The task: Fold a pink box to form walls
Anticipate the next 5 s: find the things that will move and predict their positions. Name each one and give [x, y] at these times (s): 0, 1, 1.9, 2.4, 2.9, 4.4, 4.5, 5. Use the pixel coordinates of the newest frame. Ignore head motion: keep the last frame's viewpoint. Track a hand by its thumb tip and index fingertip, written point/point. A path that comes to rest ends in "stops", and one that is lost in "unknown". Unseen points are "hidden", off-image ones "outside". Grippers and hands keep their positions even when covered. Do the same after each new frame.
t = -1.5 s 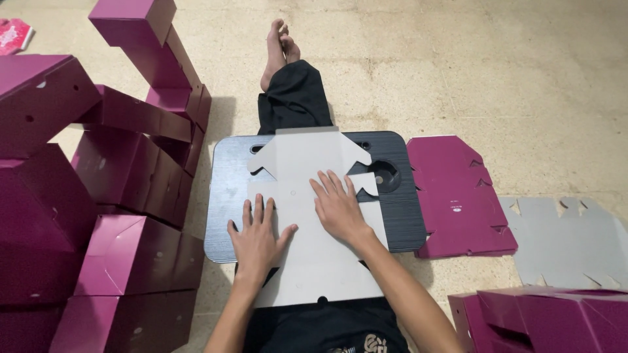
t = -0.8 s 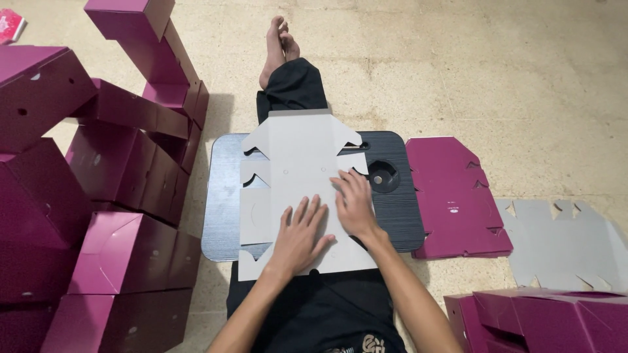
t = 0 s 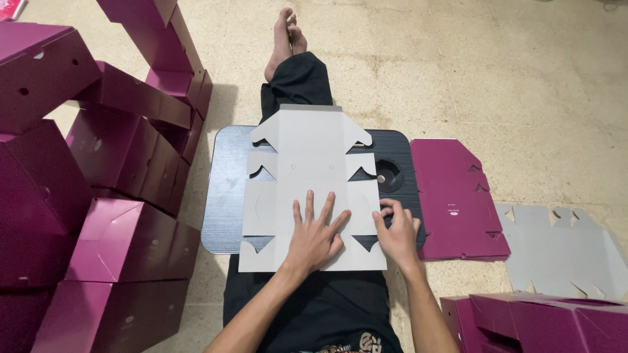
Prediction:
left hand: [337, 237]/[350, 212] [335, 219]/[336, 189] [335, 215]/[335, 185] [334, 214]/[334, 186] [339, 220]/[336, 186] [283, 207]/[271, 181] [265, 215]/[240, 194] [259, 219]/[237, 207]
right hand: [375, 213]/[381, 203] [353, 190]/[353, 176] [345, 195]/[364, 157] [343, 222]/[362, 179] [348, 203]/[376, 168] [311, 248]/[302, 243] [282, 252]/[276, 233] [301, 213]/[313, 184]

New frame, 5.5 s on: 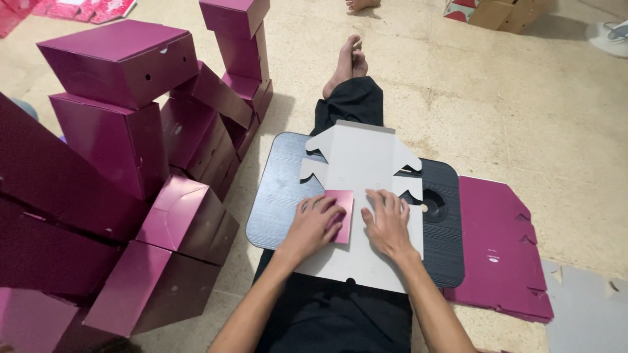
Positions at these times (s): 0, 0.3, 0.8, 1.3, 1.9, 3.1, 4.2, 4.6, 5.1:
left hand: [341, 224]/[344, 212] [342, 227]/[343, 210] [330, 213]/[338, 195] [331, 215]/[335, 196] [328, 237]/[335, 198] [332, 235]/[334, 199] [335, 233]/[333, 201] [331, 234]/[335, 201] [330, 243]/[336, 201]
right hand: [362, 209]/[365, 192] [339, 235]/[345, 199] [340, 235]/[347, 199] [340, 233]/[348, 200] [341, 232]/[350, 200] stops

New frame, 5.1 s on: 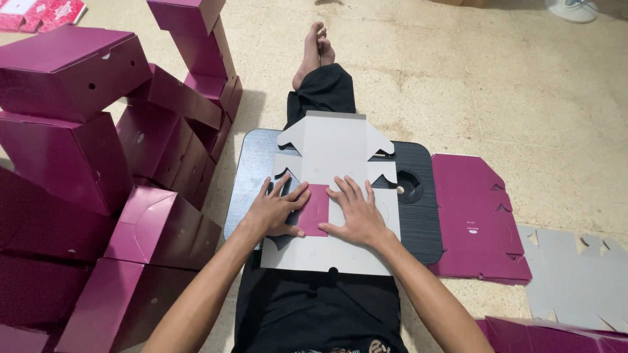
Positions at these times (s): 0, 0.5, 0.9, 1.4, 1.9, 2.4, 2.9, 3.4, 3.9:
left hand: [306, 238]/[309, 195] [309, 238]/[311, 194] [351, 250]/[349, 233] [314, 291]/[319, 228] [310, 247]/[312, 215] [303, 225]/[308, 198] [301, 225]/[304, 217] [299, 226]/[299, 221] [299, 226]/[307, 219]
right hand: [317, 227]/[327, 193] [318, 225]/[327, 193] [337, 203]/[330, 191] [340, 204]/[332, 195] [347, 193]/[337, 196] [339, 223]/[339, 210] [328, 228]/[325, 199] [289, 239]/[296, 185] [292, 235]/[302, 189]

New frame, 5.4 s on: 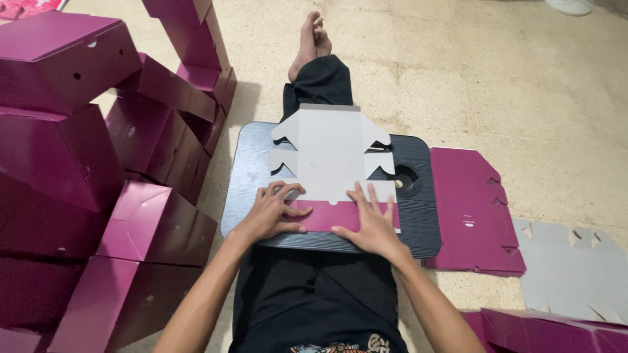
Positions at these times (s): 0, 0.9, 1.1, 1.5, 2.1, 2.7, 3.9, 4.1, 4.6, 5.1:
flat pink box blank with grey inside: [332, 175] [332, 174] [331, 174] [331, 174] [332, 176] [331, 177] [337, 170] [360, 176] [367, 205] [369, 202]
left hand: [307, 231]/[309, 213] [306, 234]/[310, 215] [306, 234]/[310, 215] [304, 234]/[312, 216] [316, 231]/[315, 192] [325, 221]/[325, 190] [317, 222]/[330, 215] [306, 219]/[322, 219] [278, 214]/[301, 204] [293, 245]/[301, 230]
right hand: [330, 230]/[346, 192] [348, 232]/[356, 200] [352, 234]/[356, 201] [357, 235]/[357, 198] [358, 232]/[362, 191] [336, 231]/[355, 194] [367, 233]/[365, 210] [353, 255]/[345, 244] [308, 227]/[308, 195] [308, 221]/[309, 192]

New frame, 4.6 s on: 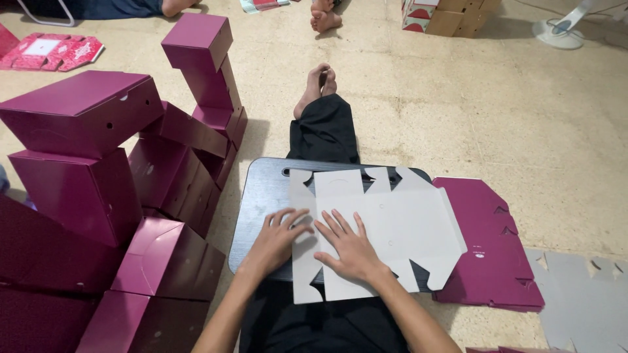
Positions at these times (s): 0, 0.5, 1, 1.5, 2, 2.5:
left hand: [284, 243]/[306, 233] [299, 274]/[306, 258] [300, 245]/[297, 226] [292, 243]/[293, 225] [284, 243]/[298, 236] [285, 245]/[293, 237]
right hand: [313, 256]/[314, 223] [313, 250]/[315, 220] [311, 245]/[314, 218] [310, 239]/[310, 216] [289, 254]/[312, 214] [299, 250]/[312, 210]

